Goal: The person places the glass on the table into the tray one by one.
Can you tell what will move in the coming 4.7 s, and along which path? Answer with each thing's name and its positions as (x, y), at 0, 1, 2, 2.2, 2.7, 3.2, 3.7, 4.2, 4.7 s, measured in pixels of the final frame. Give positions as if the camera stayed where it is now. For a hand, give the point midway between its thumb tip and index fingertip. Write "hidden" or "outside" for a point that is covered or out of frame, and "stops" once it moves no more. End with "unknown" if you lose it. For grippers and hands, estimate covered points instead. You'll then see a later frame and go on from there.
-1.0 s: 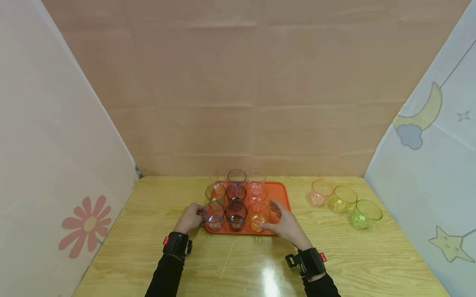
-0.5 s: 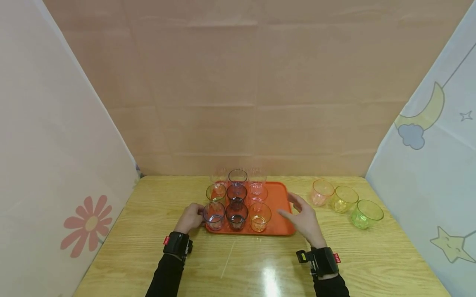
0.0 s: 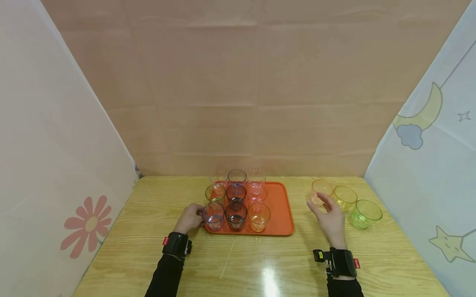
green transparent glass: (365, 214) (365, 214) (365, 213) (365, 213) (368, 212) (364, 205) (342, 198) (312, 198) (297, 197)
right hand: (319, 200) (370, 206) (376, 209) (377, 209) (380, 209) (372, 201) (349, 195) (318, 196) (303, 195)

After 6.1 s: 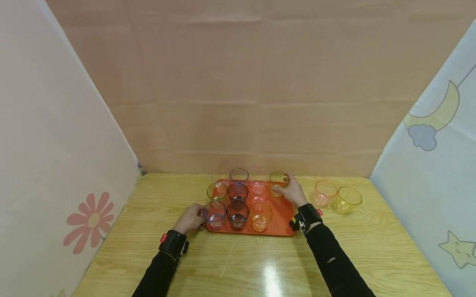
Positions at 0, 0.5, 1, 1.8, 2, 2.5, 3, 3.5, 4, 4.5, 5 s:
right hand: (283, 181) (282, 181) (283, 181) (301, 184) (315, 184) (348, 188) (357, 191) (360, 195) stops

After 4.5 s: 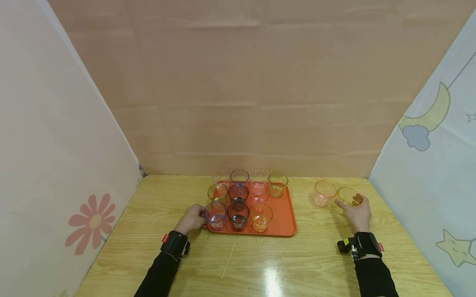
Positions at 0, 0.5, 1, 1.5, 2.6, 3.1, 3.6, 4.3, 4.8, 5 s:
yellow transparent glass: (347, 200) (349, 197) (354, 198) (349, 195) (319, 194) (299, 196) (293, 198) (282, 199) stops
right hand: (356, 198) (357, 195) (361, 192) (357, 189) (324, 190) (303, 192) (295, 197) (286, 198) stops

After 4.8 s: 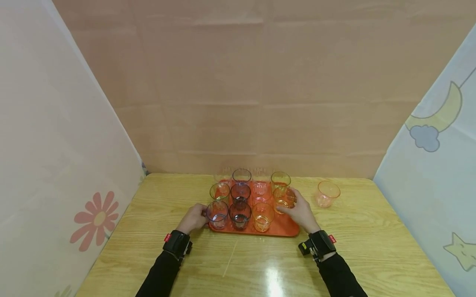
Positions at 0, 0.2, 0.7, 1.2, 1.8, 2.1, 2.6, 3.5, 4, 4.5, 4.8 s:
peach-pink transparent glass: (327, 194) (327, 194) (327, 194) (327, 194) (327, 194) (327, 194) (327, 194) (325, 195) (325, 193) (318, 191) (315, 193)
right hand: (288, 199) (288, 199) (287, 199) (292, 197) (306, 193) (324, 191) (341, 190) (333, 191) (331, 188) (325, 187) (320, 189)

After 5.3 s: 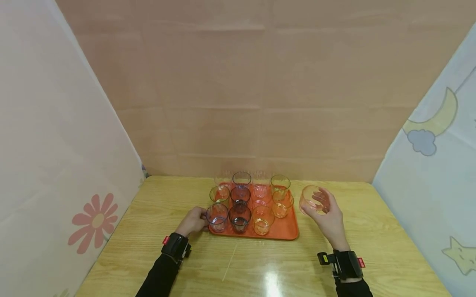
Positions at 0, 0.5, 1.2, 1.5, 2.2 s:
peach-pink transparent glass: (312, 200) (310, 202) (300, 213) (295, 218) (286, 222)
right hand: (317, 199) (313, 200) (302, 212) (297, 218) (291, 219)

